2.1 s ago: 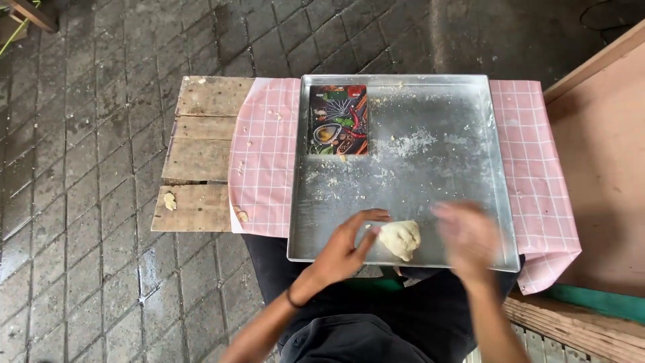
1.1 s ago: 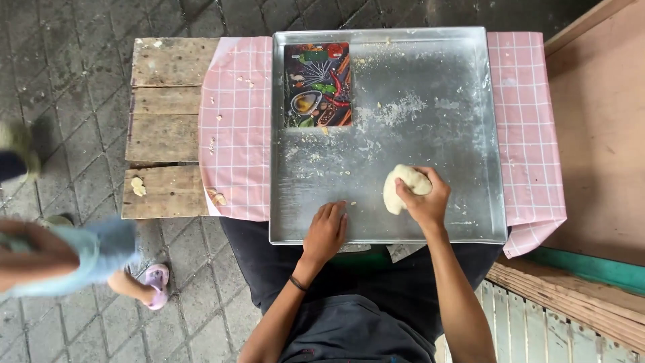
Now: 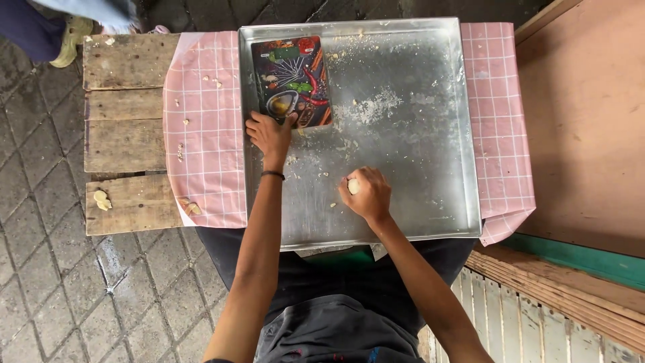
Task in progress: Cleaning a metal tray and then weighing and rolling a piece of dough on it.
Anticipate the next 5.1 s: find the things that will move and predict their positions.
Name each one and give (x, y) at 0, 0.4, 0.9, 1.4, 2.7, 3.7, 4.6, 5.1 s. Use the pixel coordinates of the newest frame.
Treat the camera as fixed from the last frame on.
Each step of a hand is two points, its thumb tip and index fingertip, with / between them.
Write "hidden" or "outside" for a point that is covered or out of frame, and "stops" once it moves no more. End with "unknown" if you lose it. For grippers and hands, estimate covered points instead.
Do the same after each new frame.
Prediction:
ball of dough: (356, 187) (352, 191) (352, 191) (370, 189) (327, 181) (333, 184) (505, 156) (510, 154)
spice-print kitchen scale: (291, 83) (312, 70) (431, 159) (430, 173) (543, 156) (504, 161) stops
left hand: (295, 115)/(252, 111) (298, 97)/(290, 91) (434, 167)/(437, 150) (382, 213)/(368, 168) (321, 178)/(318, 169) (331, 185)/(324, 169) (267, 209)/(249, 192) (252, 204)/(246, 193)
right hand: (344, 179)/(350, 182) (350, 186)/(358, 152) (444, 160)/(460, 147) (457, 150)/(461, 172) (594, 145)/(562, 160) (515, 146)/(522, 143) (511, 140)/(536, 135) (453, 182)/(473, 179)

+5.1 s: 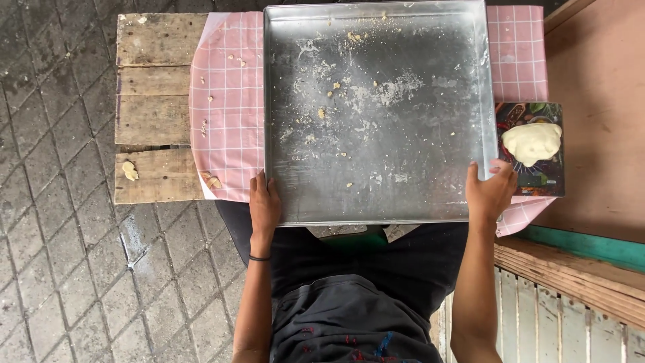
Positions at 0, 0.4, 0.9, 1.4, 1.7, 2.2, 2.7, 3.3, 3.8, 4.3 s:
left hand: (271, 180)/(265, 170) (270, 180)/(266, 172) (261, 183)/(258, 180) (264, 184)/(262, 182) (263, 184)/(263, 182) (261, 183)/(262, 183) (262, 185)/(261, 182) (261, 182)/(261, 182) (266, 181)/(258, 173) (323, 165)/(309, 139)
right hand: (474, 166)/(495, 163) (484, 163)/(499, 168) (396, 184)/(397, 165) (299, 130)/(282, 120) (288, 130)/(276, 117) (295, 82)/(287, 64) (329, 185)/(314, 169) (352, 109)/(347, 88) (387, 120)/(387, 98) (429, 102)/(466, 101)

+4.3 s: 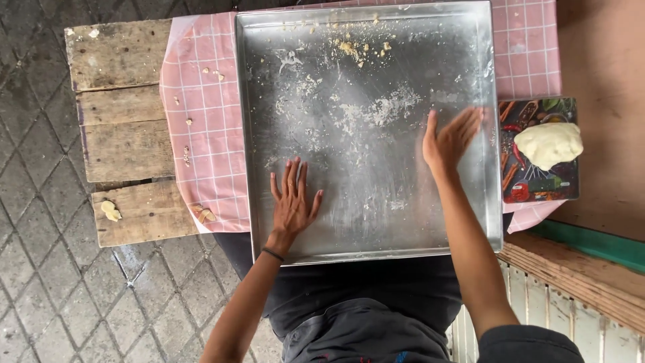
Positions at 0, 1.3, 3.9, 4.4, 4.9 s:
square metal tray: (370, 131) (370, 131) (208, 194) (344, 153) (478, 88)
left hand: (321, 189)/(304, 162) (323, 192)/(309, 163) (331, 200)/(352, 186) (338, 194)/(346, 184) (291, 206)/(281, 193)
right hand: (431, 110)/(472, 105) (418, 87)/(440, 72) unknown

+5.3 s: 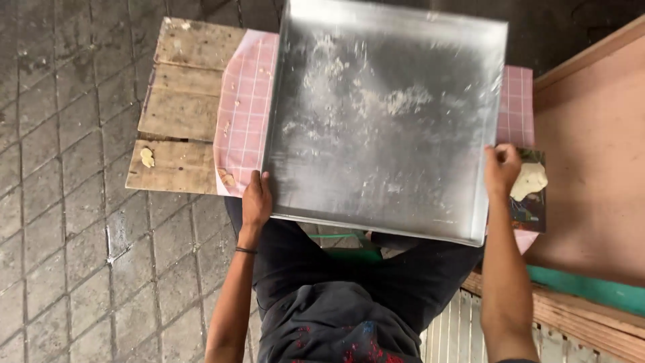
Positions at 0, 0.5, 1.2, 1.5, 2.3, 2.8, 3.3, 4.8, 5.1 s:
small dough scrap: (147, 157) (147, 157) (147, 157) (147, 157) (147, 157) (148, 151) (150, 149) stops
left hand: (266, 173)/(264, 182) (311, 177)/(299, 153) (321, 169)/(305, 144) (309, 166)/(306, 151) (164, 155)/(149, 143) (156, 156)/(141, 151) (155, 152)/(144, 151) (152, 154)/(146, 153) (146, 155)/(140, 153)
right hand: (489, 144)/(496, 149) (429, 155)/(445, 136) (413, 160)/(434, 141) stops

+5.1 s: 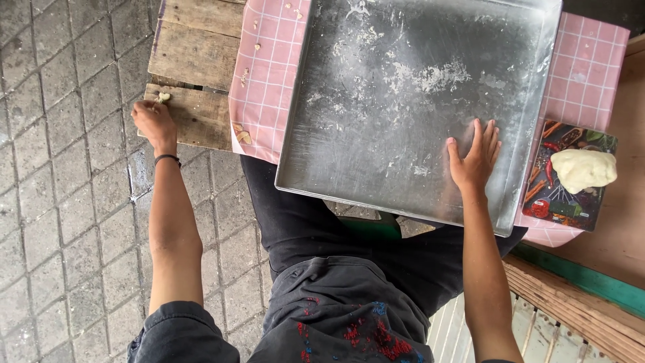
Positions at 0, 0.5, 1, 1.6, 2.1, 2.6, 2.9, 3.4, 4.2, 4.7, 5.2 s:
ball of dough: (584, 169) (584, 169) (584, 169) (586, 164) (583, 167) (595, 179) (608, 184) (457, 176) (455, 183) (438, 182) (367, 181)
small dough scrap: (162, 98) (166, 100) (155, 104) (342, 138) (354, 154) (361, 154) (365, 153) (246, 145) (258, 121) stops
left hand: (158, 104)/(152, 103) (173, 100)/(161, 95) (162, 103)/(156, 98) (334, 136)/(339, 129) (351, 136)/(355, 144) (364, 150)/(370, 137) (366, 148)/(373, 136) (242, 128)/(251, 140) (238, 129)/(229, 91) (294, 138)/(296, 114) (363, 173)/(375, 162)
right hand: (450, 140)/(478, 120) (453, 140)/(481, 120) (455, 140)/(480, 120) (579, 157)/(625, 149) (574, 156)/(612, 152) (609, 167)/(624, 167) (644, 205)/(620, 173) (491, 172)/(470, 157) (484, 179)/(465, 166) (469, 177)/(450, 159) (410, 186)/(416, 168)

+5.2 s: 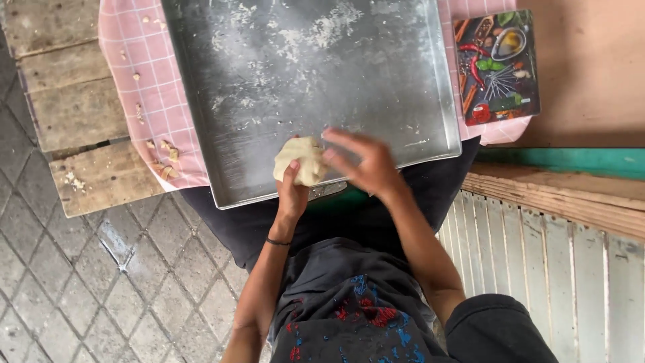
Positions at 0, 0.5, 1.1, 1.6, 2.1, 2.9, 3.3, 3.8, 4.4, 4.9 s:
spice-print kitchen scale: (496, 68) (496, 68) (496, 67) (500, 65) (563, 32) (392, 98) stops
left hand: (287, 157)/(299, 140) (283, 156)/(286, 137) stops
right hand: (328, 153)/(327, 132) (505, 84)/(545, 80) (510, 85)/(544, 82) (505, 83)/(519, 81) (577, 50)/(588, 53) (417, 119)/(431, 103) (425, 128)/(434, 102) (420, 131)/(436, 98) (424, 129)/(435, 98) (403, 114)/(408, 102)

